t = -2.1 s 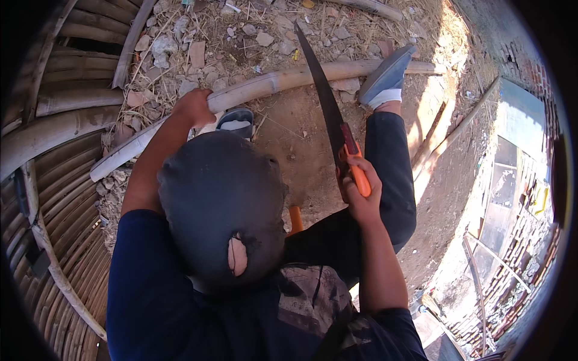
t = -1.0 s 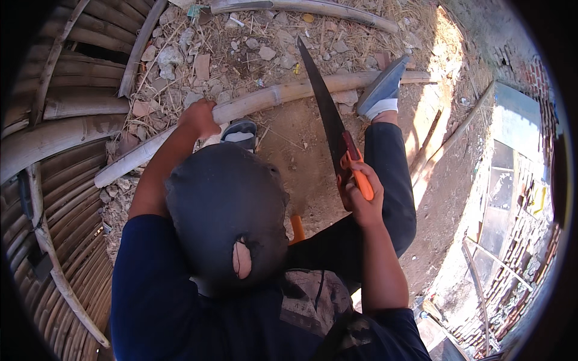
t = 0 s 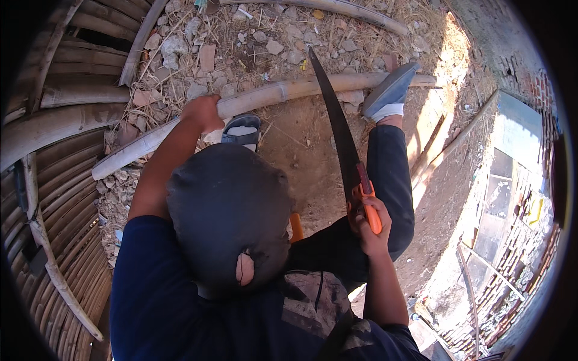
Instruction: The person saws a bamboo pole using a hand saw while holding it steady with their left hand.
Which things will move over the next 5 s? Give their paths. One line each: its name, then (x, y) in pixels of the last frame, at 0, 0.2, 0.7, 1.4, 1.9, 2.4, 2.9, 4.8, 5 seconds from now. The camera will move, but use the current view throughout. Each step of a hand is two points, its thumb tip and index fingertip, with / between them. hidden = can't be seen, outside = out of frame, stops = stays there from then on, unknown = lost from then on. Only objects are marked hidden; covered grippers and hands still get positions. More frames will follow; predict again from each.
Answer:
hand saw with orange handle: (349, 159) (337, 119) (338, 131) (375, 150) (368, 189) (363, 176) (359, 162) (373, 149) (361, 136)
left hand: (217, 124)/(217, 103) (219, 125)/(220, 105) (213, 126)/(213, 108) (230, 121)/(221, 101) (226, 121)/(220, 105) (218, 125)/(211, 96) (226, 123)/(212, 99) (210, 121)/(212, 98) (211, 120)/(212, 98)
right hand: (361, 218)/(362, 201) (347, 170)/(347, 152) (353, 188)/(355, 168) (382, 218)/(405, 180) (374, 256)/(403, 224) (367, 241)/(390, 207) (377, 225)/(384, 207) (402, 208)/(400, 199) (392, 192)/(390, 184)

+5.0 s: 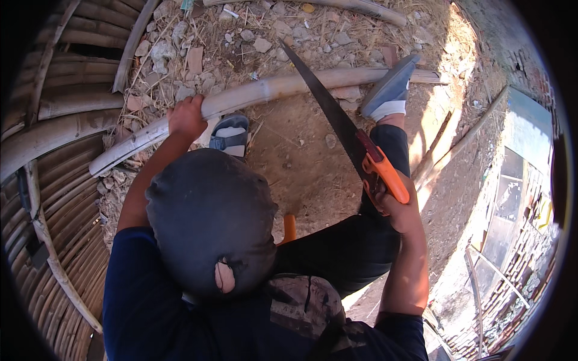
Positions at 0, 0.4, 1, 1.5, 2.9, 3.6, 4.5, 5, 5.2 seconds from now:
hand saw with orange handle: (348, 134) (351, 144) (337, 129) (338, 138) (339, 143) (328, 108) (329, 112) (327, 123) (334, 137)
right hand: (382, 197)/(380, 189) (376, 205)/(375, 198) (358, 197)/(359, 192) (363, 205)/(358, 193) (352, 200)/(354, 198) (347, 169)/(350, 166) (345, 173)/(339, 163) (338, 187)/(337, 178) (342, 194)/(341, 186)

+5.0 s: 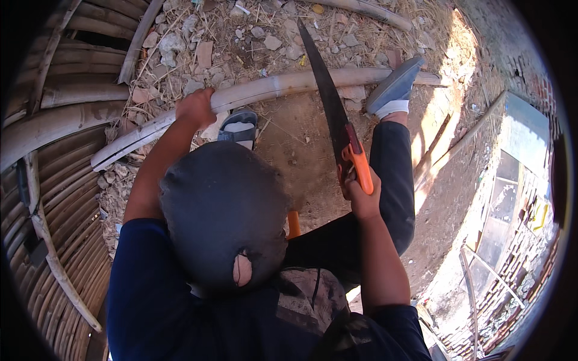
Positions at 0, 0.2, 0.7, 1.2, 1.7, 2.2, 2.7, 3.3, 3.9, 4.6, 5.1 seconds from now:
hand saw with orange handle: (338, 122) (344, 135) (337, 122) (338, 117) (365, 143) (387, 167) (355, 175) (343, 176) (334, 143) (337, 159) (326, 136)
left hand: (208, 113)/(211, 94) (209, 114)/(212, 94) (210, 115)/(214, 94) (210, 114)/(215, 94) (214, 115)/(214, 87) (207, 113)/(210, 95) (207, 119)/(206, 99) (205, 124)/(207, 102) stops
right hand: (347, 184)/(346, 174) (351, 191)/(350, 183) (346, 183)/(342, 168) (346, 171)/(347, 168) (371, 215)/(377, 208) (381, 256)/(388, 250) (364, 248)/(369, 242) (355, 242)/(356, 235) (343, 203)/(344, 202) (343, 219)/(343, 208) (334, 200)/(332, 188)

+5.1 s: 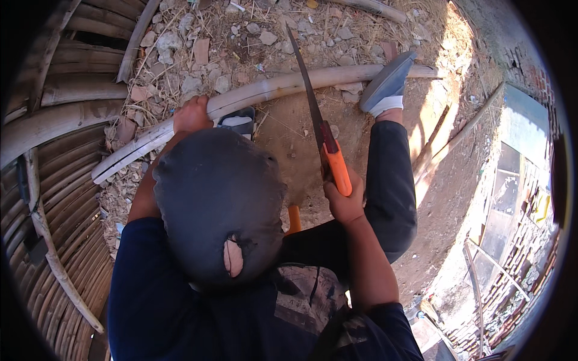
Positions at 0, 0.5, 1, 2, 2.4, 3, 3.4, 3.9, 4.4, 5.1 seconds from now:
hand saw with orange handle: (321, 126) (321, 115) (330, 114) (351, 170) (355, 162) (359, 166) (362, 168) (363, 155) (357, 154) (330, 126)
left hand: (204, 121)/(204, 102) (208, 124)/(207, 105) (207, 126)/(204, 105) (210, 123)/(202, 97) (201, 119)/(206, 96) (200, 120)/(205, 96) (199, 121)/(204, 98) (199, 121)/(204, 97) (201, 120)/(205, 99) (312, 272)/(320, 156)
right hand: (331, 191)/(329, 179) (333, 174)/(330, 168) (350, 165)/(352, 161) (364, 243)/(368, 236) (373, 227)/(375, 220) (383, 232)/(380, 219) (389, 233)/(386, 219) (390, 214)/(384, 201) (379, 214)/(375, 204) (347, 183)/(348, 181)

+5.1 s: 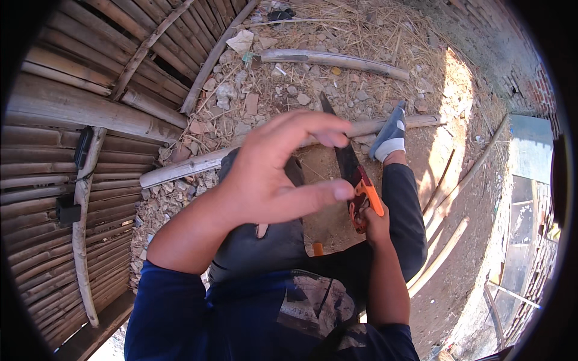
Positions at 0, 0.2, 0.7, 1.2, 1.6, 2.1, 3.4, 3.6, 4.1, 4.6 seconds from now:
hand saw with orange handle: (350, 166) (347, 163) (349, 166) (354, 171) (371, 175) (368, 180) (372, 201) (374, 203) (373, 199) (363, 186)
left hand: (338, 192)/(337, 130) outside/(446, 351) unknown
right hand: (365, 211)/(365, 210) (364, 206)/(365, 203) (361, 206)/(361, 202) (366, 213)/(369, 212) (382, 221)/(385, 217) (386, 232)/(388, 226) (388, 255)/(390, 250) (391, 257)/(393, 253) (396, 252)/(396, 246) (385, 232)/(383, 225)

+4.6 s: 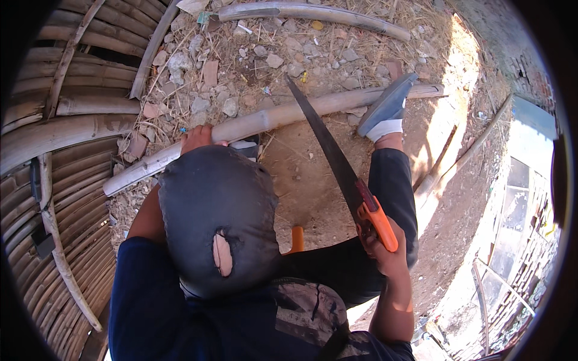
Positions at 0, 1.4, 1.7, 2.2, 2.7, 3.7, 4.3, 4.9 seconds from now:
hand saw with orange handle: (348, 178) (352, 176) (350, 172) (332, 154) (335, 148) (352, 168) (344, 146) (334, 141)
right hand: (371, 240)/(369, 230) (381, 242)/(377, 230) (380, 231)/(381, 226) (357, 217)/(354, 206) (361, 207)/(358, 199) (381, 225)/(373, 212) (376, 196)/(376, 192) (367, 192)/(365, 187)

